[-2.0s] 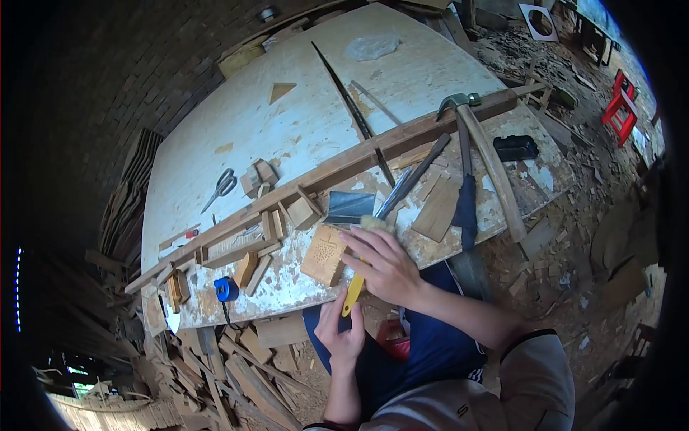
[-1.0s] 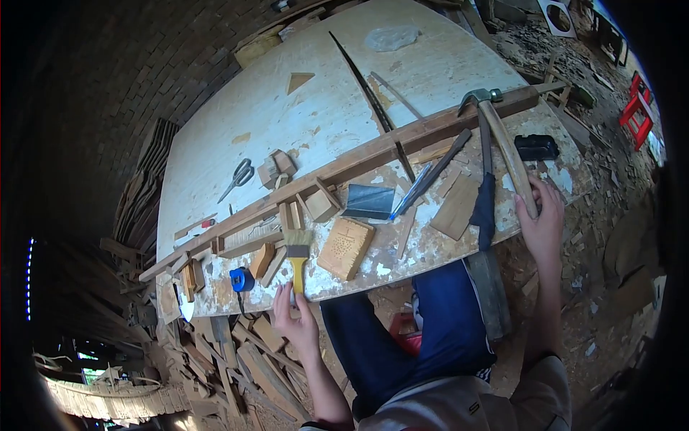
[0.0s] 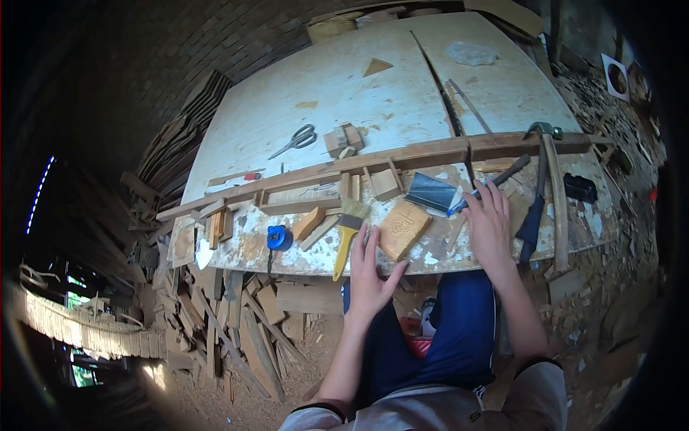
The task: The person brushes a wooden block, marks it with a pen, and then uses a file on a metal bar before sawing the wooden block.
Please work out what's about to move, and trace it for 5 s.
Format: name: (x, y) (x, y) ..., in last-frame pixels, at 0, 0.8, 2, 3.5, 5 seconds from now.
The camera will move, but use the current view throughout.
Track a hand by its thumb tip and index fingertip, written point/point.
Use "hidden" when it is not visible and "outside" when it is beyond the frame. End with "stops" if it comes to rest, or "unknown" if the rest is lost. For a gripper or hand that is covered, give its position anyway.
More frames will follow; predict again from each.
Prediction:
carved tan wooden block: (402, 228) (246, 223) (252, 238) stops
blue ballpoint pen: (463, 201) (465, 203) (464, 211) (477, 200) (468, 207)
small pale wooden block with side strips: (384, 183) (384, 183) (385, 180) (394, 211) (392, 222)
left hand: (403, 263)/(375, 228) (257, 237)/(223, 228) (404, 183)/(370, 161) (430, 236)/(412, 201) (414, 244)/(381, 196)
right hand: (468, 213)/(468, 193) (469, 212)/(463, 197) (474, 214)/(473, 203) (474, 209)/(470, 203) (457, 223)/(455, 216)

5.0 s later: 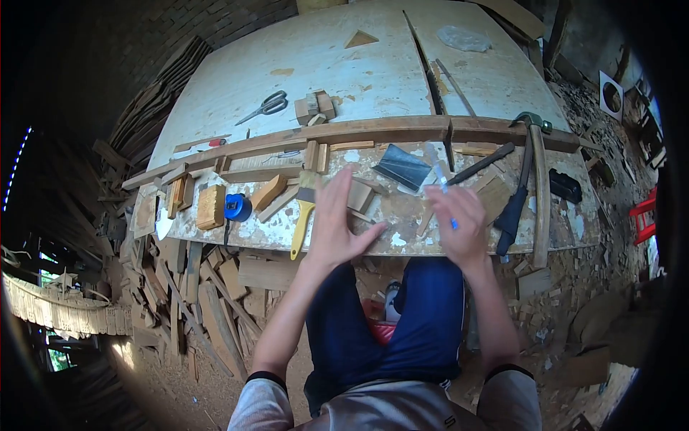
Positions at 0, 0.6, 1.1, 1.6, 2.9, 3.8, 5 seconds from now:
blue ballpoint pen: (444, 190) (381, 190) (389, 191) (421, 189) (409, 193) stops
small pale wooden block with side strips: (358, 196) (356, 193) (356, 193) (373, 184) stops
left hand: (382, 222)/(348, 166) (362, 217)/(353, 184) (364, 220)/(354, 185) (375, 216)/(364, 158) (371, 210)/(350, 150) (371, 208)/(354, 152) (369, 208)/(360, 161)
right hand: (432, 202)/(430, 195) (381, 220)/(375, 198) (376, 227)/(377, 192) (398, 216)/(412, 196) (395, 183)/(390, 195) (390, 185)/(388, 196) (389, 186)/(387, 195)

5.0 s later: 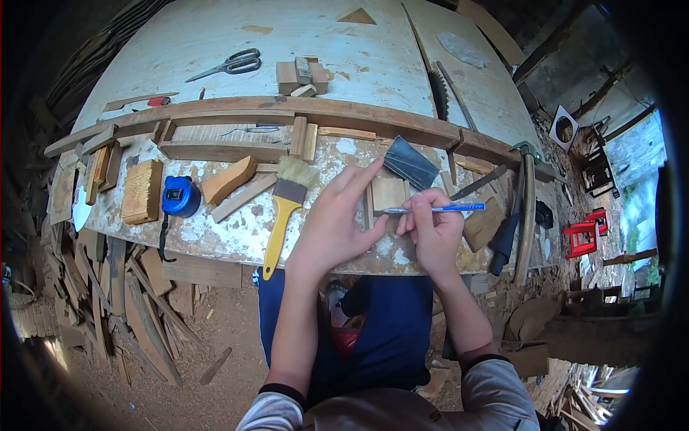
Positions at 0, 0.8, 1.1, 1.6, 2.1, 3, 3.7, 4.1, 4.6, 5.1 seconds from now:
right hand: (413, 197)/(406, 207) (413, 199)/(405, 207) (413, 198)/(405, 206) (412, 197)/(406, 205) (416, 194)/(406, 204) (412, 197)/(406, 205) (412, 196)/(405, 206) (412, 198)/(407, 208) (400, 206)/(397, 200) (394, 212)/(392, 207)

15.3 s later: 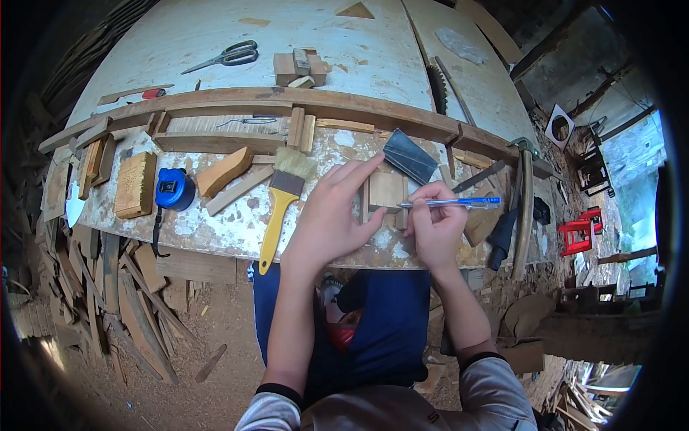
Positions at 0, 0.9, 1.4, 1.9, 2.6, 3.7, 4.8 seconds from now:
small pale wooden block with side strips: (385, 191) (385, 191) (385, 191) (385, 191) (391, 188) (415, 193) (415, 193)
left hand: (378, 211)/(382, 154) (378, 212)/(382, 154) (378, 211)/(382, 154) (381, 212)/(381, 156) (382, 210)/(384, 157) (380, 199)/(372, 149) (246, 270)/(233, 248)
right hand: (412, 198)/(411, 201) (412, 198)/(412, 202) (412, 199)/(411, 203) (412, 198)/(411, 201) (434, 182)/(423, 165) (439, 196)/(440, 179) (422, 203)/(427, 200)

